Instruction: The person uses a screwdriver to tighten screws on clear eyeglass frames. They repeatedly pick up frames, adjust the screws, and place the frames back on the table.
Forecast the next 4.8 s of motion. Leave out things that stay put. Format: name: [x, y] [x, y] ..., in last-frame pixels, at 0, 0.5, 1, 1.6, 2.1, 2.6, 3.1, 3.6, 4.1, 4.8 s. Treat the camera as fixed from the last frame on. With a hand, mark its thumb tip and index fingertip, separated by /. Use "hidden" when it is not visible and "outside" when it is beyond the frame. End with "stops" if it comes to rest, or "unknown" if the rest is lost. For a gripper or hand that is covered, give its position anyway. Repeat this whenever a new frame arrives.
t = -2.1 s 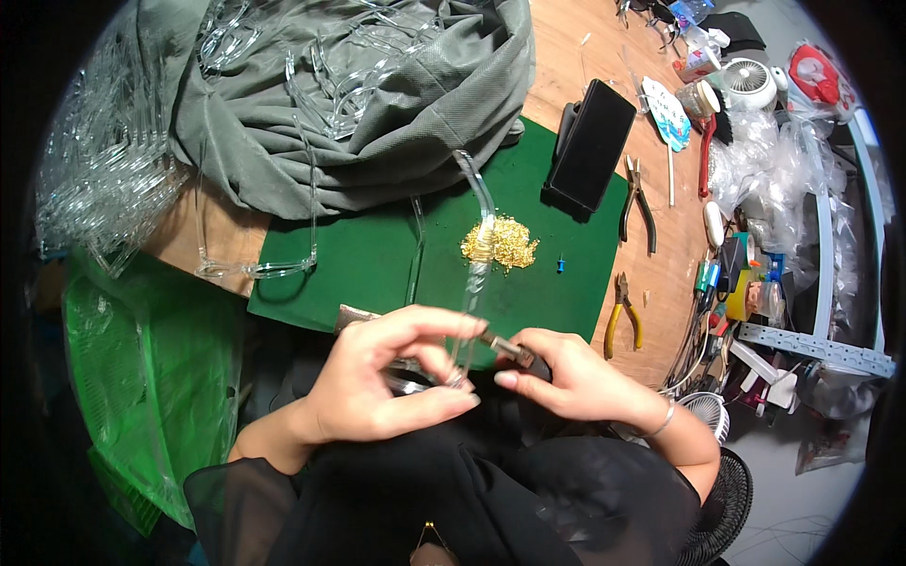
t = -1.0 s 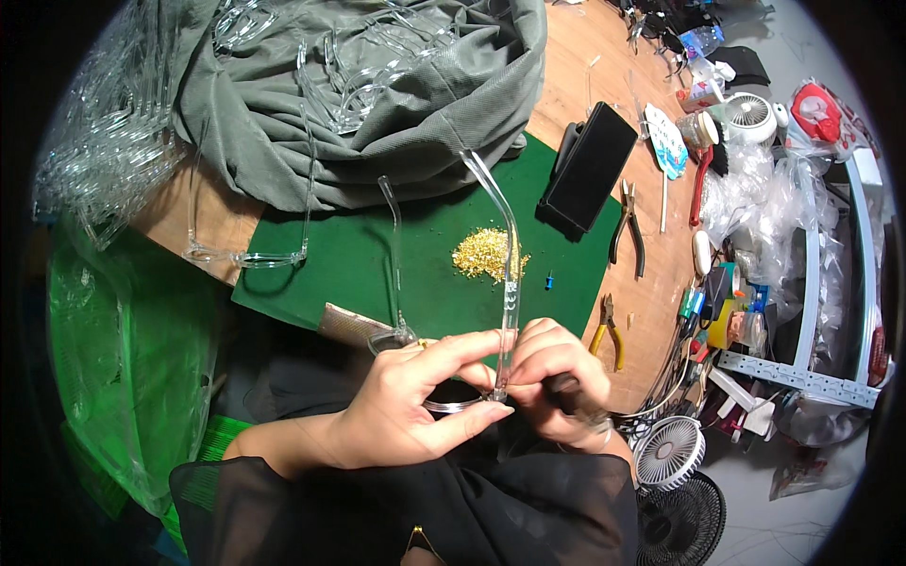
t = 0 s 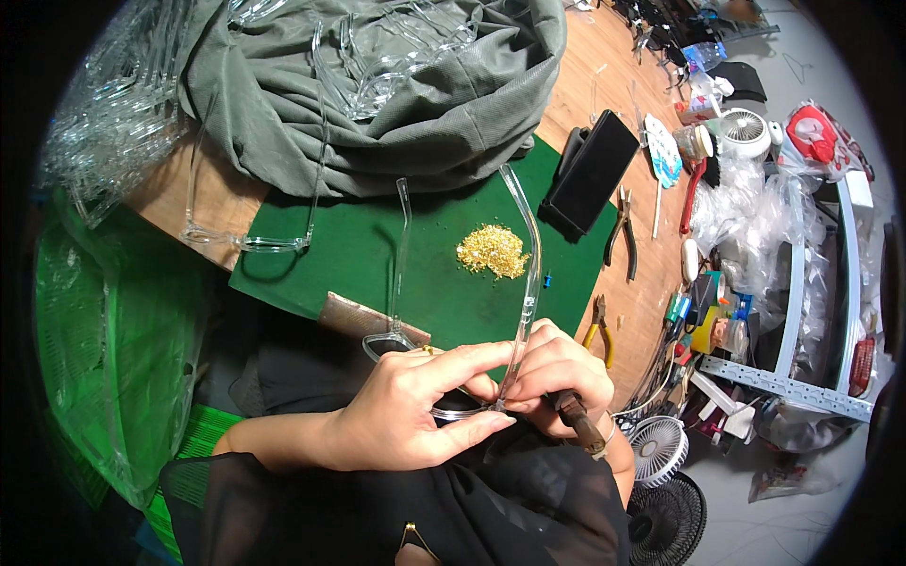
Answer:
clear eyeglass frame: [446, 354] [445, 355] [447, 367] [449, 367] [449, 368] [456, 369] [445, 362] [442, 350] [478, 338] [286, 319]
dark-handled pliers with padded jaws: [578, 417] [582, 412] [569, 436] [585, 430] [588, 434] [596, 431] [507, 408] [489, 401] [526, 331] [531, 323]
left hand: [492, 421]/[509, 343] [495, 428]/[511, 349] [493, 429]/[514, 355] [495, 433]/[514, 357] [497, 435]/[514, 357] [494, 439]/[516, 361] [473, 432]/[503, 375] [461, 414]/[496, 365] [461, 406]/[484, 322] [340, 360]/[313, 297]
right hand: [501, 402]/[514, 389] [506, 406]/[514, 390] [500, 410]/[514, 397] [508, 417]/[517, 401] [504, 419]/[517, 402] [523, 421]/[532, 395] [513, 407]/[507, 378] [492, 407]/[507, 387] [497, 342]/[501, 334] [499, 335]/[503, 330]

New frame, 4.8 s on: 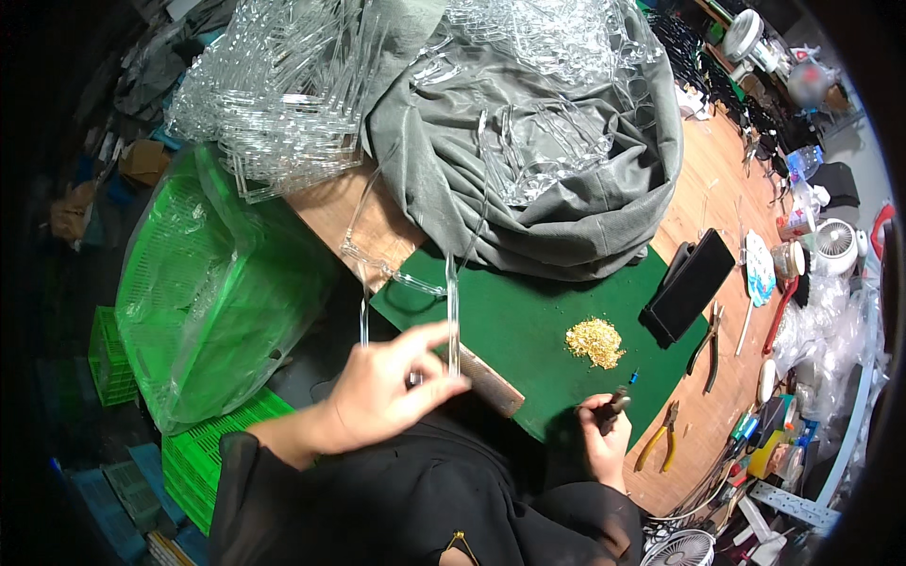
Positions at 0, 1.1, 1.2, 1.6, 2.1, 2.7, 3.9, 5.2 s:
clear eyeglass frame: [432, 340] [417, 283] stops
clear eyeglass frame: hidden [557, 74] [587, 77] [601, 319] [529, 338] [516, 351] [531, 373] [531, 378]
dark-handled pliers with padded jaws: [612, 408] [600, 433] [607, 442] [561, 384] [591, 381] [594, 380] [622, 450] [622, 479]
left hand: [457, 385]/[451, 332] [550, 57]/[546, 69] [569, 33]/[580, 57] [506, 463]/[537, 293] [526, 477]/[559, 384] [540, 434]/[558, 353] [560, 465]/[578, 383] [552, 483]/[581, 404]
right hand: [582, 412]/[586, 409] [576, 423]/[580, 418] [582, 426]/[587, 422] [578, 406]/[590, 364] [592, 391]/[598, 380] [593, 391]/[597, 376] [562, 429]/[581, 423] [565, 453]/[578, 446]

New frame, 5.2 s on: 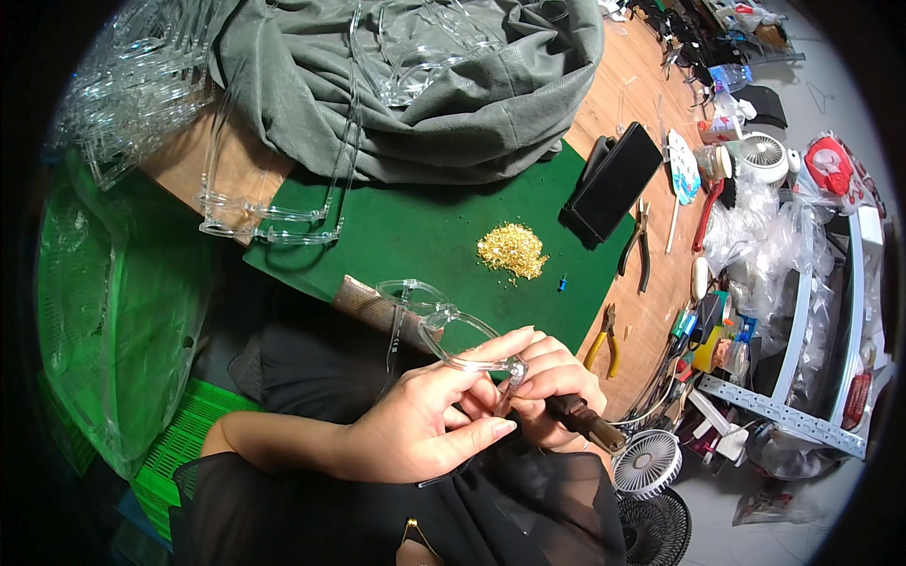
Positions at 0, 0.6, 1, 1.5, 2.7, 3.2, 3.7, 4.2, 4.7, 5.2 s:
clear eyeglass frame: [444, 313] [442, 317] [445, 326] [439, 321] [434, 325] [441, 323] [439, 330] [444, 298] [426, 299] [441, 323]
dark-handled pliers with padded jaws: [583, 420] [584, 430] [586, 436] [565, 446] [520, 405] [503, 416] [516, 393] [522, 291] [552, 308] [586, 424]
left hand: [501, 435]/[512, 335] [499, 440]/[514, 339] [498, 445]/[515, 343] [490, 443]/[510, 345] [477, 439]/[500, 349] [469, 438]/[504, 359] [485, 420]/[497, 342] [457, 412]/[494, 362] [476, 411]/[493, 310] [490, 436]/[509, 349]
right hand: [507, 401]/[521, 388] [504, 404]/[519, 395] [498, 413]/[516, 398] [494, 408]/[513, 399] [506, 405]/[509, 381] [504, 419]/[513, 396] [498, 422]/[503, 392] [518, 311]/[524, 296] [516, 318]/[525, 309] [511, 405]/[523, 387]

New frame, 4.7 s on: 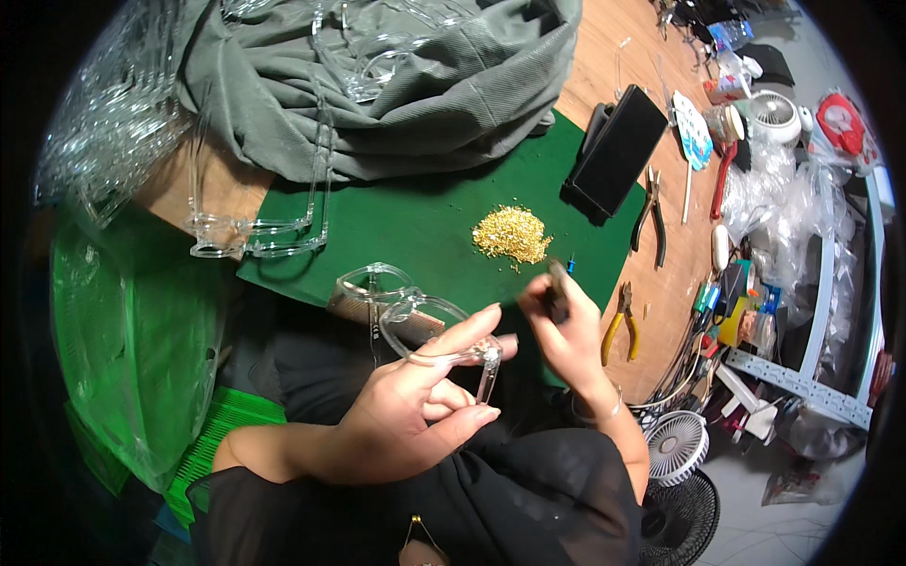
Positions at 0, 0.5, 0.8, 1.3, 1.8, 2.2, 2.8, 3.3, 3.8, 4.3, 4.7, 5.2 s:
clear eyeglass frame: [411, 301] [431, 324] [427, 327] [427, 327] [428, 325] [429, 327] [431, 320] [425, 326] [424, 332] [419, 317] [406, 292] [439, 263]
dark-handled pliers with padded jaws: [556, 294] [586, 428] [577, 439] [572, 441] [585, 434] [583, 438] [518, 401] [509, 402] [515, 398] [516, 388] [527, 337] [530, 343]
left hand: [472, 414]/[482, 308] [489, 439]/[505, 347] [485, 441]/[502, 352] [487, 441]/[501, 342] [485, 444]/[501, 350] [482, 443]/[500, 352] [477, 436]/[502, 355] [479, 430]/[495, 354] [483, 423]/[491, 344] [482, 424]/[494, 343] [472, 396]/[493, 334] [493, 407]/[527, 348]
right hand: [519, 307]/[528, 298] [505, 409]/[518, 390] [498, 411]/[512, 390] [501, 408]/[513, 395] [489, 412]/[510, 395] [492, 417]/[510, 396] [515, 403]/[514, 379] [498, 424]/[511, 396] [500, 438]/[492, 421] [498, 418]/[505, 386] [501, 346]/[505, 330] [507, 350]/[510, 329]

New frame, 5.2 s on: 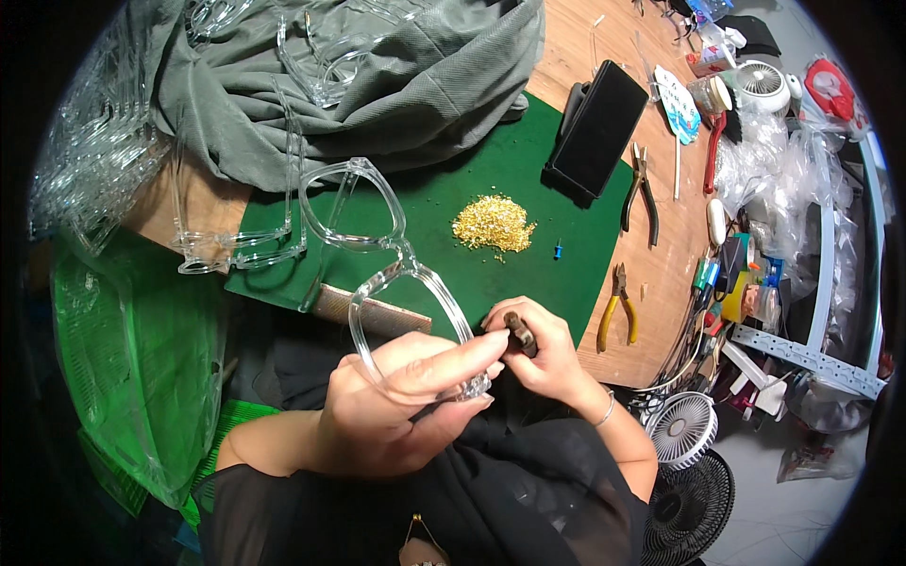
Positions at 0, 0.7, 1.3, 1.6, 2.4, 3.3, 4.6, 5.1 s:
clear eyeglass frame: [405, 260] [438, 252] [436, 254] [451, 259] [469, 264] [457, 274] [438, 248] [438, 260]
dark-handled pliers with padded jaws: [520, 334] [496, 252] [555, 401] [558, 424] [564, 422] [527, 386] [517, 326] [527, 324]
left hand: [474, 403]/[499, 341] [445, 374]/[410, 279] [464, 387]/[399, 251] [467, 389]/[410, 256] [473, 397]/[421, 262] [467, 407]/[402, 265] [467, 388]/[413, 240] [450, 399]/[389, 246]
right hand: [497, 343]/[497, 321] [492, 270]/[501, 261] [468, 371]/[484, 368] [471, 386]/[483, 376] [469, 402]/[485, 382] [507, 376]/[503, 352] [501, 352]/[503, 325] [523, 336]/[518, 308]

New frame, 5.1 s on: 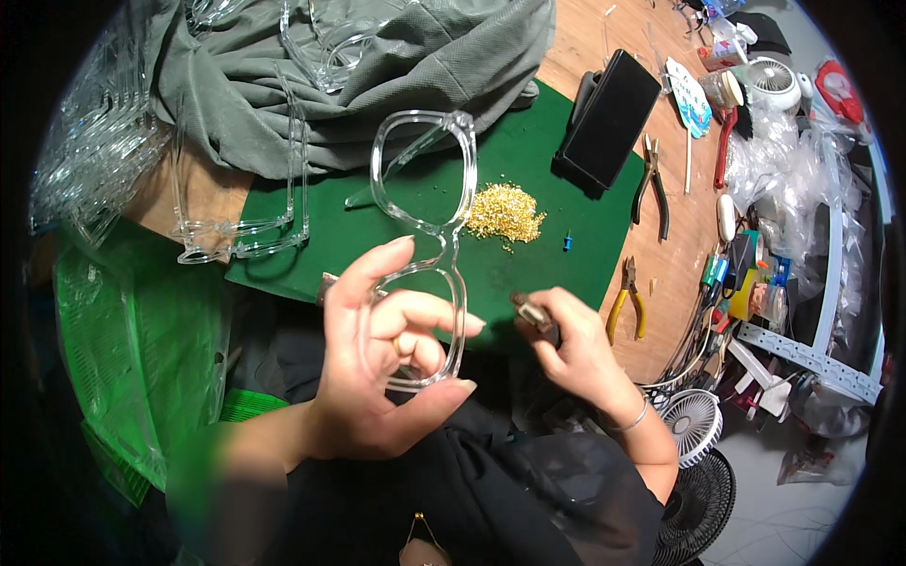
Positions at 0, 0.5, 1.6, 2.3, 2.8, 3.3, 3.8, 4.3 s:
clear eyeglass frame: [446, 248] [447, 258] [492, 252] [491, 262] [512, 274] [517, 279] [487, 241] [454, 261]
dark-handled pliers with padded jaws: [537, 317] [534, 273] [600, 380] [584, 429] [537, 377] [511, 387] [546, 351] [508, 399]
left hand: [456, 395]/[395, 232] [445, 392]/[356, 232] [500, 392]/[458, 260] [492, 401]/[446, 264] [494, 414]/[453, 259] [488, 405]/[472, 272] [486, 381]/[452, 229] [472, 351]/[479, 283]
right hand: [532, 329]/[527, 300] [535, 291]/[535, 260] [504, 381]/[523, 364] [485, 401]/[506, 383] [527, 377]/[520, 350] [512, 397]/[523, 373] [523, 389]/[522, 379] [494, 428]/[462, 440]

